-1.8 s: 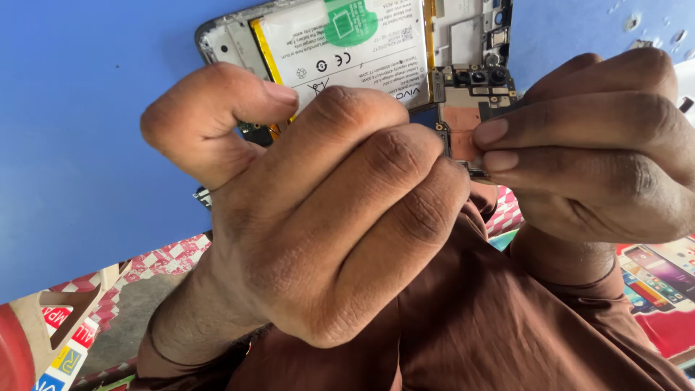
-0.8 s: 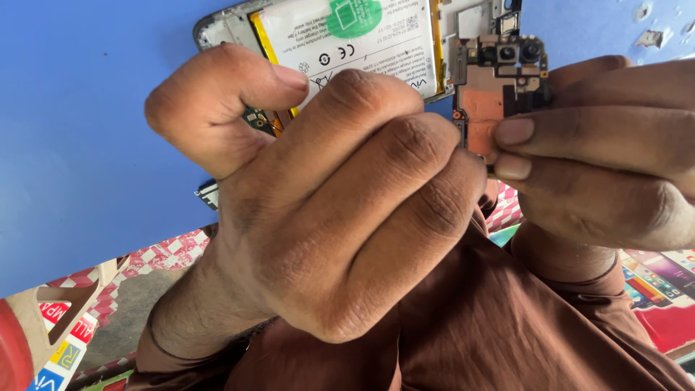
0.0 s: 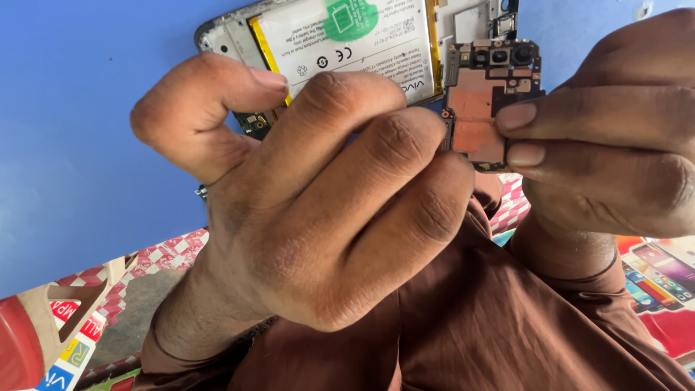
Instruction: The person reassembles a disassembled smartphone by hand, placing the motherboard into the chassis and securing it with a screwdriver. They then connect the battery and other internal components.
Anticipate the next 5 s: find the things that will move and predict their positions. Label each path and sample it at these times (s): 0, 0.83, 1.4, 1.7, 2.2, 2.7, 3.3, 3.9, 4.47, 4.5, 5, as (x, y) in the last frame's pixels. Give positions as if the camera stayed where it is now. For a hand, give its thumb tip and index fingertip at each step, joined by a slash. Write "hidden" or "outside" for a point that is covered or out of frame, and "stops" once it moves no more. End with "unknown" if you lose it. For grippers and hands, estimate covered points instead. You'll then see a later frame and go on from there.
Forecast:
phone motherboard with cameras and copper foil: (490, 104) (504, 108) (521, 101) (521, 98) (527, 88) (530, 83) (528, 83) (523, 79) (524, 81) (522, 83) (529, 80)
left hand: (398, 156)/(425, 176) (450, 197)/(459, 177) (458, 197)/(466, 166) (450, 181)/(454, 156) (458, 170)/(464, 148) (500, 198)/(467, 146) (468, 175)/(461, 142) (456, 187)/(462, 145) (455, 187)/(460, 146) (455, 186)/(460, 145) (441, 175)/(452, 141)
right hand: (473, 168)/(525, 161) (499, 166)/(542, 167) (499, 168)/(548, 170) (501, 156)/(547, 160) (497, 149)/(542, 150) (505, 145)/(544, 152) (501, 141)/(532, 150) (497, 148)/(533, 154) (496, 139)/(526, 145) (496, 140)/(525, 146) (502, 128)/(530, 148)

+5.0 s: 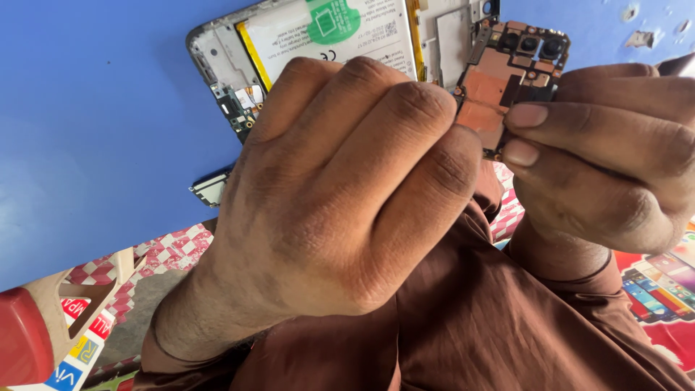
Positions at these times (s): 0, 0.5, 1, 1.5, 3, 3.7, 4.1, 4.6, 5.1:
phone motherboard with cameras and copper foil: (506, 89) (502, 90) (503, 97) (499, 101) (501, 93) (492, 91) (498, 89) (465, 95) (472, 101)
left hand: (423, 182)/(431, 150) (411, 165)/(425, 141) (411, 169)/(419, 154) (409, 186)/(410, 172) (439, 174)/(444, 152) (428, 176)/(430, 152) (419, 167)/(425, 158) (413, 164)/(427, 166) (406, 158)/(420, 169)
right hand: (486, 134)/(513, 154) (469, 137)/(502, 151) (475, 145)/(501, 150) (482, 132)/(527, 153) (498, 152)/(515, 163) (488, 151)/(495, 165) (478, 145)/(492, 153) (469, 150)/(484, 148) (468, 135)/(517, 153)

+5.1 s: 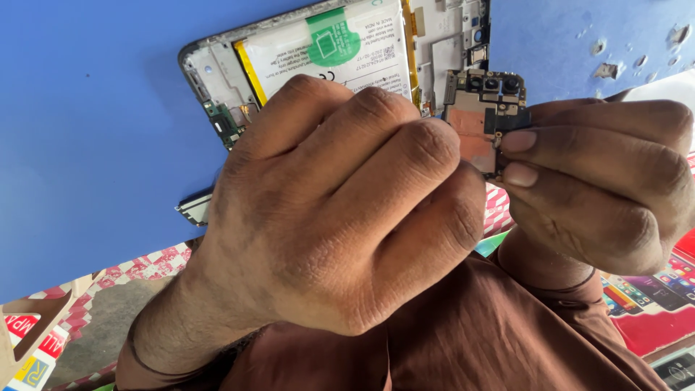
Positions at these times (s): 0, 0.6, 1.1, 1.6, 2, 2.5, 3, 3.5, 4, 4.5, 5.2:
phone motherboard with cameras and copper foil: (480, 121) (489, 110) (499, 107) (526, 97) (524, 93) (518, 102) (499, 122) (480, 115) (482, 137) (489, 137) (529, 205)
left hand: (420, 173)/(433, 184) (438, 166)/(463, 180) (459, 179)/(456, 185) (467, 187)/(479, 171) (476, 154)/(482, 125) (478, 174)/(470, 144) (431, 189)/(448, 165) (407, 184)/(411, 171) (423, 152)/(423, 135) (420, 141)/(415, 116) (418, 162)/(408, 155)
right hand: (469, 151)/(518, 170) (474, 152)/(518, 171) (473, 168)/(502, 174) (497, 152)/(529, 174) (495, 154)/(525, 175) (498, 147)/(529, 170) (498, 192)/(520, 201) (512, 214)/(512, 206) (533, 247)/(534, 224) (547, 242)/(554, 203) (541, 227)/(551, 203)

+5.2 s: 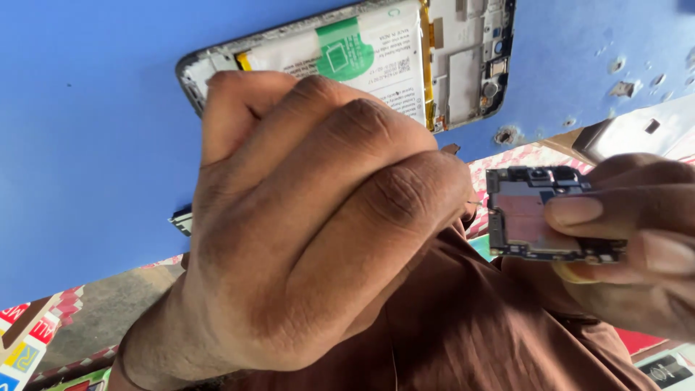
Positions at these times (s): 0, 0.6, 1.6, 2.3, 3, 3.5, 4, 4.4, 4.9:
phone motherboard with cameras and copper foil: (543, 215) (533, 160) (539, 136) (535, 139) (522, 144) (529, 141) (530, 138) (529, 154) (548, 174)
left hand: (451, 192)/(441, 185) (431, 226)/(448, 189) (471, 214)/(496, 176) (489, 232)/(504, 201) (482, 250)/(499, 225) (480, 246)/(495, 222) (477, 241)/(484, 212) (473, 219)/(461, 212) (490, 258)/(482, 244)
right hand: (553, 236)/(569, 215) (562, 234)/(572, 221) (512, 210)/(548, 232) (500, 205)/(543, 229) (478, 215)/(527, 223) (480, 211)/(528, 218) (486, 226)/(526, 228) (483, 226)/(517, 217) (497, 244)/(525, 248)

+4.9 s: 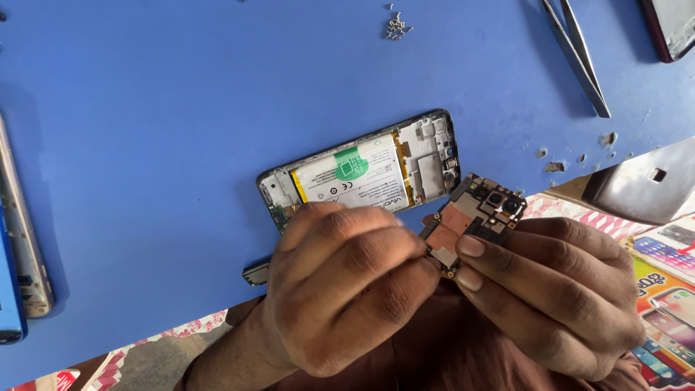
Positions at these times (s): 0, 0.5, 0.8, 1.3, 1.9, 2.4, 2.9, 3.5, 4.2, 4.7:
phone motherboard with cameras and copper foil: (471, 223) (456, 249) (441, 255) (453, 246) (452, 245) (451, 237) (447, 234) stops
left hand: (435, 273)/(428, 264) (435, 266)/(417, 269) (440, 293)/(413, 284) (446, 290)/(436, 282) (442, 286)/(422, 268) (427, 275)/(414, 260) (436, 275)/(421, 257) (426, 287)/(420, 264) (420, 287)/(420, 260) (430, 288)/(423, 263)
right hand: (457, 271)/(470, 271) (445, 284)/(479, 264) (456, 293)/(466, 283) (450, 283)/(467, 280) (438, 269)/(471, 276) (436, 259)/(470, 272) (439, 270)/(459, 271) (434, 259)/(459, 266) (433, 260)/(461, 259) (436, 270)/(456, 264)

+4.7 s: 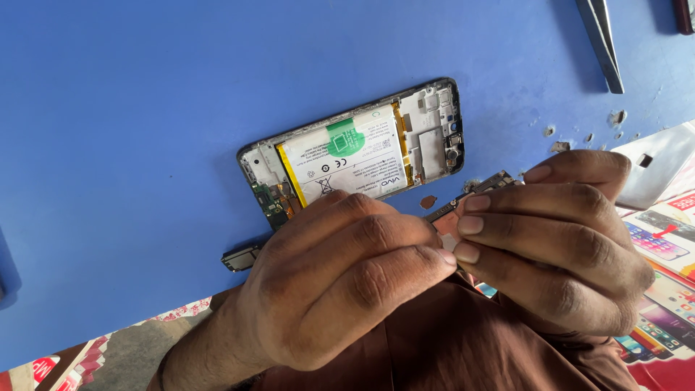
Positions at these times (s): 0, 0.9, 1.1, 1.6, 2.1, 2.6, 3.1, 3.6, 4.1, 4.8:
phone motherboard with cameras and copper foil: (458, 216) (459, 217) (457, 217) (449, 222) hidden hidden hidden (458, 218) (441, 229) (451, 214)
left hand: (441, 276)/(438, 249) (442, 275)/(441, 241) (442, 278)/(441, 246) (443, 287)/(436, 270) (416, 267)/(434, 256) (433, 259)/(451, 241) (431, 256)/(435, 240) (428, 235)/(416, 240) (420, 260)/(416, 250) (404, 227)/(410, 216)
right hand: (443, 258)/(465, 251) (445, 255)/(468, 256) (449, 259)/(469, 254) (448, 259)/(465, 252) (487, 204)/(507, 193) (491, 186)/(507, 183) (436, 239)/(460, 226) (455, 220)/(481, 180) (430, 213)/(464, 207) (451, 198)/(490, 191)

